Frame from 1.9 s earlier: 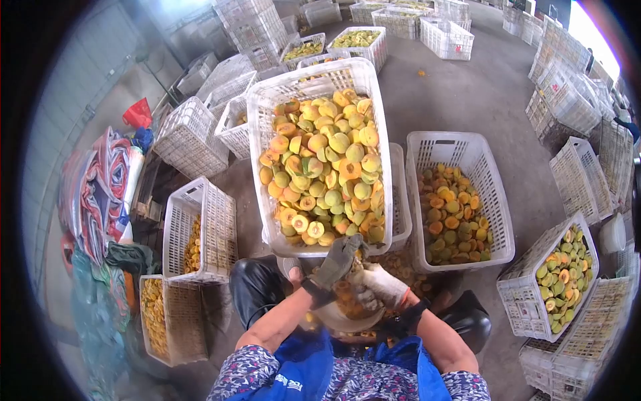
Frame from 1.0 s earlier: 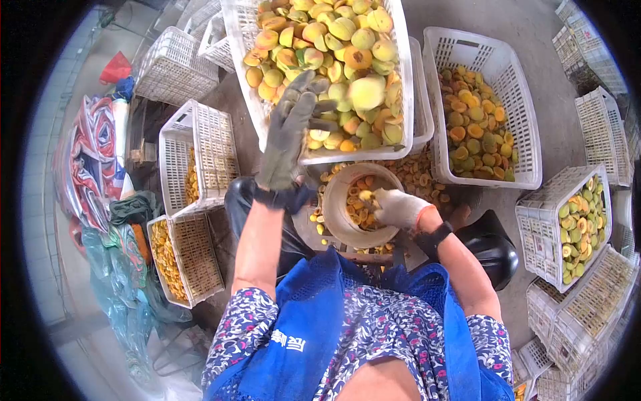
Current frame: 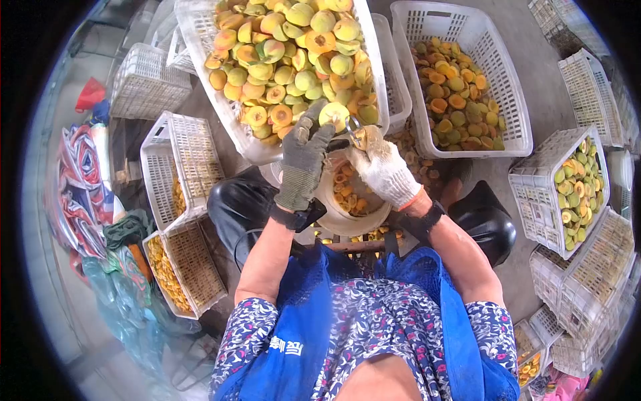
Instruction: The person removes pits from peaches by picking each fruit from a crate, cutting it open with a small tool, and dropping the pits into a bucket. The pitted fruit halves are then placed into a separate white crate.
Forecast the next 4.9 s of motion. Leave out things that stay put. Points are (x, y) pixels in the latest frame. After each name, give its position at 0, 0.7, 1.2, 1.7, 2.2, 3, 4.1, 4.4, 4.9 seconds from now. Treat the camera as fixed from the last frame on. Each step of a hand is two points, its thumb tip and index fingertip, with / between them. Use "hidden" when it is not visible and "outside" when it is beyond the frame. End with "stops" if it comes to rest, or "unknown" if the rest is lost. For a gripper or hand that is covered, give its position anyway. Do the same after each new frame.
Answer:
small metal pitting tool: (357, 133) (359, 140) (357, 142) (351, 162) (351, 188) (353, 137) (349, 167) (347, 189) (356, 183)
pale green peach half: (334, 117) (348, 126) (351, 128) (344, 153) (301, 131) hidden hidden hidden hidden
orange peach half: hidden hidden hidden hidden hidden (333, 122) (346, 155) (331, 161) hidden
left hand: (331, 127)/(328, 107) (353, 137)/(342, 116) (339, 124)/(349, 114) (331, 126)/(353, 142) (270, 113)/(301, 108) (333, 127)/(328, 111) (334, 129)/(355, 144) (307, 134)/(331, 145) (308, 133)/(314, 120)
right hand: (361, 161)/(356, 150) (355, 159)/(358, 149) (355, 159)/(355, 149) (351, 182)/(347, 180) (359, 212)/(355, 206) (356, 165)/(352, 154) (348, 182)/(342, 176) (354, 208)/(353, 210) (364, 200)/(363, 195)

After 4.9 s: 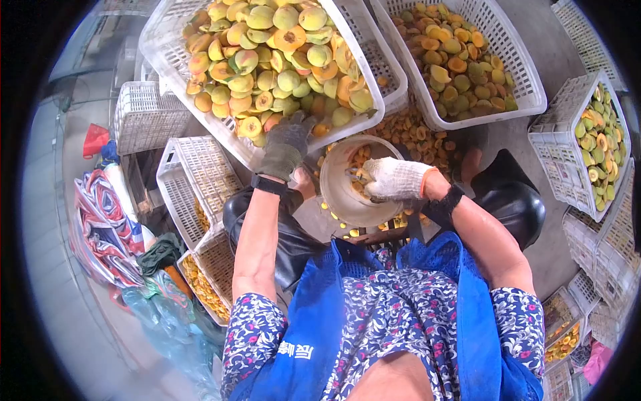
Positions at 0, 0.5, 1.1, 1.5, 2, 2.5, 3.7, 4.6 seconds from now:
small metal pitting tool: (362, 175) (342, 133) (334, 95) (326, 129) (332, 134) (338, 145) (349, 185) (362, 125)
yellow-orange peach half: hidden (303, 124) (296, 124) (308, 122) (318, 124) (324, 138) (334, 72) hidden
left hand: (305, 132)/(309, 117) (302, 130)/(298, 111) (287, 131)/(295, 108) (299, 129)/(302, 103) (304, 126)/(317, 106) (301, 117)/(329, 118) (310, 105)/(305, 89) (338, 116)/(338, 109)
right hand: (372, 192)/(372, 185) (345, 157)/(344, 144) (330, 124)/(338, 111) (338, 158)/(329, 145) (335, 157)/(332, 150) (341, 163)/(342, 158) (364, 199)/(359, 191) (360, 148)/(363, 138)

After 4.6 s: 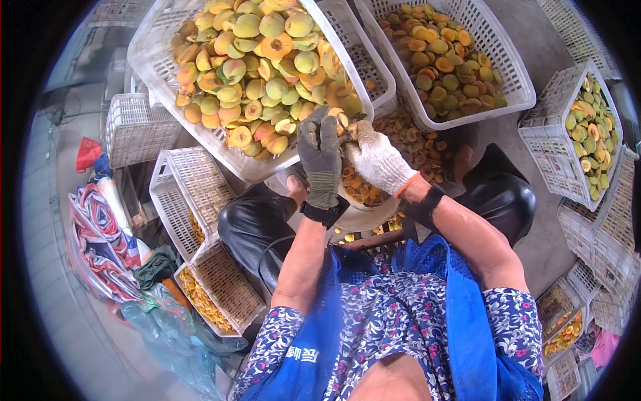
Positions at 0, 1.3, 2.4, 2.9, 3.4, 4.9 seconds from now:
small metal pitting tool: (352, 130) (339, 153) (352, 164) (369, 175) hidden (330, 153)
orange peach half: (338, 120) (325, 147) (338, 152) (386, 76) hidden hidden
yellow peach half: hidden hidden hidden hidden (323, 116) (300, 151)
left hand: (327, 122)/(327, 115) (301, 128)/(324, 128) (324, 116)/(331, 136) (331, 106)/(323, 101) (321, 119)/(319, 108) (289, 163)/(288, 136)
right hand: (351, 153)/(353, 143) (340, 166)/(339, 160) (364, 190)/(360, 190) (374, 188)/(376, 182) (385, 196)/(385, 195) (331, 176)/(336, 159)

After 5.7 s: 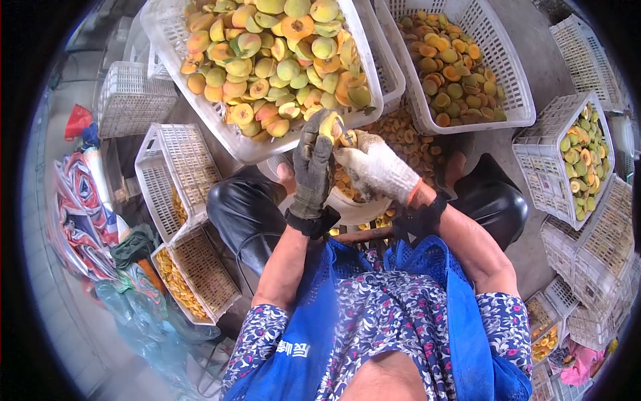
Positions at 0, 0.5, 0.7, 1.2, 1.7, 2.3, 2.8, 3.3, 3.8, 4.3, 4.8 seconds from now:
small metal pitting tool: (347, 137) (353, 140) (348, 140) (349, 135) (341, 143) (347, 139) (338, 169) (336, 181) (363, 183) (359, 155) (353, 120)
yellow peach half: (332, 127) (330, 142) (320, 130) (333, 124) (331, 133) (340, 128) (333, 159) (334, 156) (278, 115) hidden hidden
left hand: (329, 137)/(322, 112) (320, 146)/(326, 123) (310, 141)/(312, 113) (334, 139)/(323, 109) (323, 119)/(336, 109) (325, 114)/(342, 110) (316, 125)/(337, 147) (340, 149)/(343, 166) (235, 104)/(271, 90) (292, 74)/(276, 58) (321, 111)/(330, 90)
right hand: (343, 154)/(342, 150) (350, 163)/(352, 140) (346, 161)/(349, 143) (346, 156)/(346, 140) (344, 166)/(345, 155) (347, 157)/(342, 153) (341, 182)/(340, 178) (338, 204)/(343, 197) (361, 199)/(364, 193) (368, 181)/(364, 176) (352, 149)/(354, 139)

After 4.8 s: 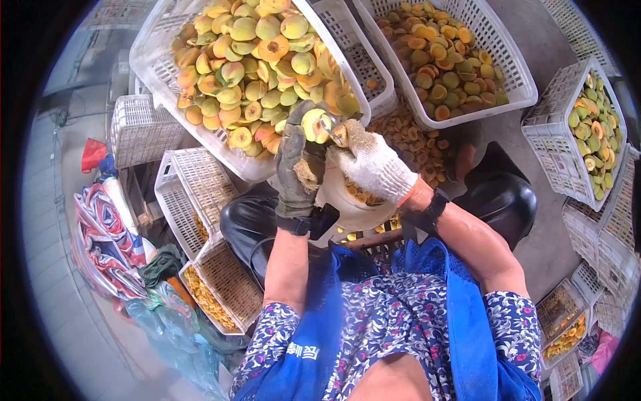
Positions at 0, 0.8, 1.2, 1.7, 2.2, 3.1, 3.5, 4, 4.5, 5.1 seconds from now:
small metal pitting tool: (335, 132) (339, 155) (341, 167) (351, 191) (347, 169) (371, 159) (337, 153) (344, 166) (338, 136) (321, 153)
pale green peach half: (317, 125) (324, 144) (335, 154) (297, 82) hidden hidden hidden hidden hidden hidden
yellow-green peach half: hidden hidden hidden hidden (280, 87) (282, 150) (278, 157) (277, 157) (280, 160) (296, 155)
left hand: (298, 131)/(308, 106) (300, 124)/(324, 123) (319, 126)/(340, 140) (253, 90)/(263, 75) (276, 87)/(270, 76) (279, 162)/(275, 137) (268, 168)/(274, 142) (258, 166)/(275, 142) (258, 159)/(279, 144) (274, 154)/(295, 136)
right hand: (338, 161)/(340, 150) (340, 169)/(341, 158) (339, 188)/(344, 188) (355, 201)/(362, 193) (355, 186)/(356, 181) (367, 170)/(368, 161) (338, 169)/(345, 154) (356, 182)/(357, 168) (346, 159)/(348, 145) (334, 179)/(327, 169)

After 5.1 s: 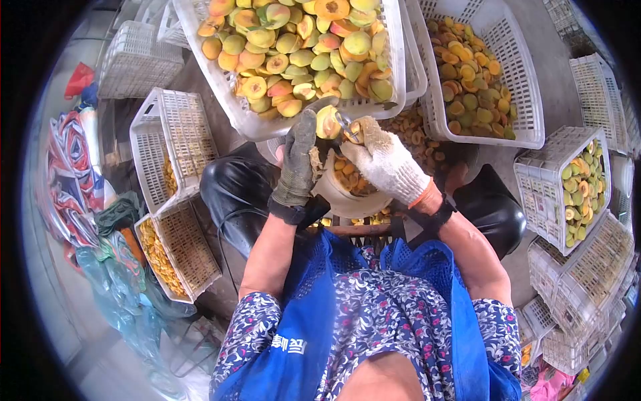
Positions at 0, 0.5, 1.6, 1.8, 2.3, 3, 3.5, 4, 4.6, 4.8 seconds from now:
small metal pitting tool: (350, 128) (354, 134) (345, 167) (349, 180) (371, 164) (403, 100) (389, 113) (377, 127) (370, 120) (371, 121)
yellow-green peach half: (327, 122) (342, 124) (343, 153) (315, 142) (400, 107) hidden hidden hidden hidden hidden
yellow peach half: hidden hidden hidden hidden hidden (362, 107) (369, 129) (330, 113) (351, 107) (357, 104)
left hand: (307, 113)/(330, 102) (334, 120)/(338, 108) (330, 117)/(349, 143) (286, 118)/(309, 123) (363, 52)/(357, 28) (356, 109)/(354, 88) (369, 133)/(363, 111) (319, 119)/(323, 95) (352, 121)/(340, 90) (364, 125)/(349, 91)
right hand: (355, 159)/(351, 147) (359, 161)/(359, 152) (347, 185)/(339, 179) (362, 198)/(361, 197) (372, 180)/(370, 172) (386, 128)/(394, 103) (378, 145)/(381, 112) (376, 148)/(374, 128) (370, 147)/(370, 130) (367, 146)/(373, 128)

